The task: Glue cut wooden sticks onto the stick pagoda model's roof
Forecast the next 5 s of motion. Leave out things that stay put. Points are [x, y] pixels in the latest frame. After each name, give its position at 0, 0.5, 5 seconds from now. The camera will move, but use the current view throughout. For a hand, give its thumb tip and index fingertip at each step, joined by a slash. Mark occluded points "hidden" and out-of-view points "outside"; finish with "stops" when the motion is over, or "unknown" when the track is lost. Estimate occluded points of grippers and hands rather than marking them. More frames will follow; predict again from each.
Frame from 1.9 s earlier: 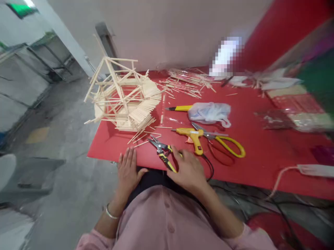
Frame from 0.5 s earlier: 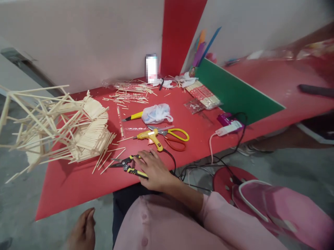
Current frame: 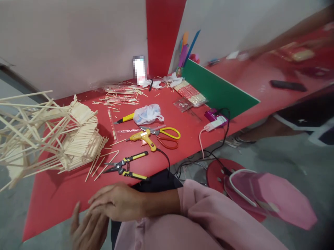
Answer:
left hand: [103, 219]/[105, 218] [101, 227]/[101, 194] unknown
right hand: [93, 209]/[87, 209] [88, 221]/[73, 199] [180, 88]/[186, 82]

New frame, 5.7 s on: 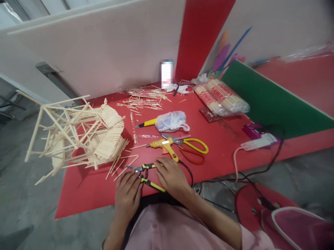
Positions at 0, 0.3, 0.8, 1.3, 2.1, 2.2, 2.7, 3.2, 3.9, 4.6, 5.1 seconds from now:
black and yellow wire-stripper pliers: [144, 174] [144, 173] [139, 171] [143, 173] [142, 177] [140, 179] stops
crumpled white plastic bag: [171, 122] [171, 122] [171, 122] [171, 122] [171, 122] [171, 122] [171, 122] [171, 122] [171, 122] [169, 114] [221, 114]
thin wooden stick: hidden hidden hidden hidden hidden hidden [106, 179] [141, 183] [139, 189] [129, 191] [131, 188]
left hand: [139, 183]/[144, 179] [131, 183]/[133, 178] [137, 181]/[140, 180] [144, 185]/[148, 185] [113, 173]/[112, 171] [112, 173]/[112, 171] [106, 180]/[108, 177] [123, 190]/[130, 184] [130, 196]/[135, 189] [124, 199]/[125, 194] [127, 195]/[129, 189]
right hand: [156, 171]/[151, 164] [160, 169]/[153, 165] [158, 171]/[152, 165] [156, 194]/[152, 163] [160, 190]/[149, 169] [159, 191]/[145, 170] [155, 179]/[151, 178] [151, 179]/[150, 180] [150, 183]/[146, 181] [175, 114]/[174, 111] [218, 107]/[223, 98]

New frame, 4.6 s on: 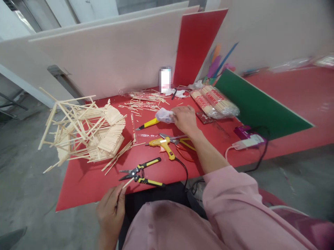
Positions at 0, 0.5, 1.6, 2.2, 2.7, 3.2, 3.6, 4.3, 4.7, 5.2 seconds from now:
crumpled white plastic bag: [167, 115] [213, 116] [219, 132] stops
scissors with red and yellow handles: [180, 142] [180, 142] [180, 142] [180, 142] [180, 142] [180, 142] [180, 142] [177, 142] [180, 143] [201, 139]
thin wooden stick: [128, 183] [130, 180] [138, 173] [133, 177] [124, 176] [117, 163] [116, 161] [125, 163] [128, 163] [131, 166]
left hand: [123, 190]/[125, 186] [126, 186]/[128, 182] [124, 181]/[128, 175] [130, 181]/[134, 175] [121, 173]/[123, 175] [117, 161]/[119, 161] [115, 159]/[116, 161] [126, 165]/[127, 162] [129, 166]/[127, 163] [129, 167]/[131, 166]
right hand: [172, 115]/[171, 113] [210, 109]/[214, 102] [148, 167]/[146, 170] [137, 172]/[135, 173] [133, 177]/[132, 178] [127, 172]/[125, 177] [126, 169]/[123, 174] [180, 148]/[179, 144] [188, 148]/[185, 139] [187, 148]/[195, 130]

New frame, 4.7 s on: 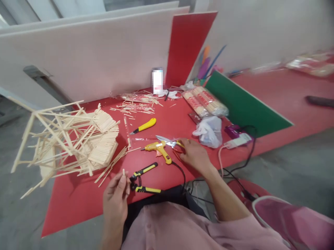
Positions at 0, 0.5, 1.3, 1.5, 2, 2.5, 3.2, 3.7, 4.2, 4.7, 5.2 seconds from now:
scissors with red and yellow handles: [175, 145] [196, 143] [147, 194] [144, 197] [124, 214] [124, 221] [131, 216] [146, 209] [150, 205] [185, 149] [190, 147]
thin wooden stick: [124, 174] [127, 177] [117, 194] [113, 197] [97, 217] hidden hidden hidden hidden hidden [124, 193]
left hand: [124, 177]/[123, 173] [124, 178]/[127, 176] [125, 187]/[130, 188] [120, 192]/[124, 192] [100, 211]/[108, 216] [94, 222]/[104, 218] [104, 215]/[111, 221] [120, 207]/[123, 205] [125, 202]/[128, 206] [123, 191]/[129, 197] [104, 176]/[106, 180]
right hand: [183, 151]/[179, 141] [183, 153]/[190, 134] [144, 208]/[138, 185] [141, 210]/[134, 189] [122, 226]/[122, 210] [121, 235]/[117, 212] [129, 227]/[130, 216] [142, 222]/[136, 199] [147, 214]/[139, 200] [185, 154]/[188, 145] [141, 197]/[138, 185]

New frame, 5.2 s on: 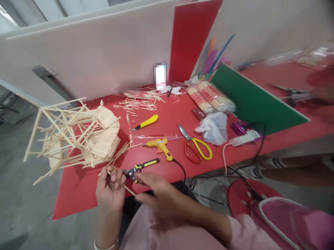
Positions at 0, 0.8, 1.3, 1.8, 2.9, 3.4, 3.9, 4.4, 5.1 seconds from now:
thin wooden stick: [124, 185] [125, 167] [127, 170] [119, 164] [110, 161] stops
left hand: [105, 168]/[108, 172] [106, 169]/[108, 170] [113, 164]/[116, 164] [112, 161]/[115, 164] [104, 159]/[105, 164] [104, 158]/[103, 163] [106, 160]/[106, 164] stops
right hand: [141, 189]/[138, 179] [142, 168]/[142, 172] [136, 175]/[132, 173] [135, 170]/[130, 170] [120, 166]/[117, 163] stops

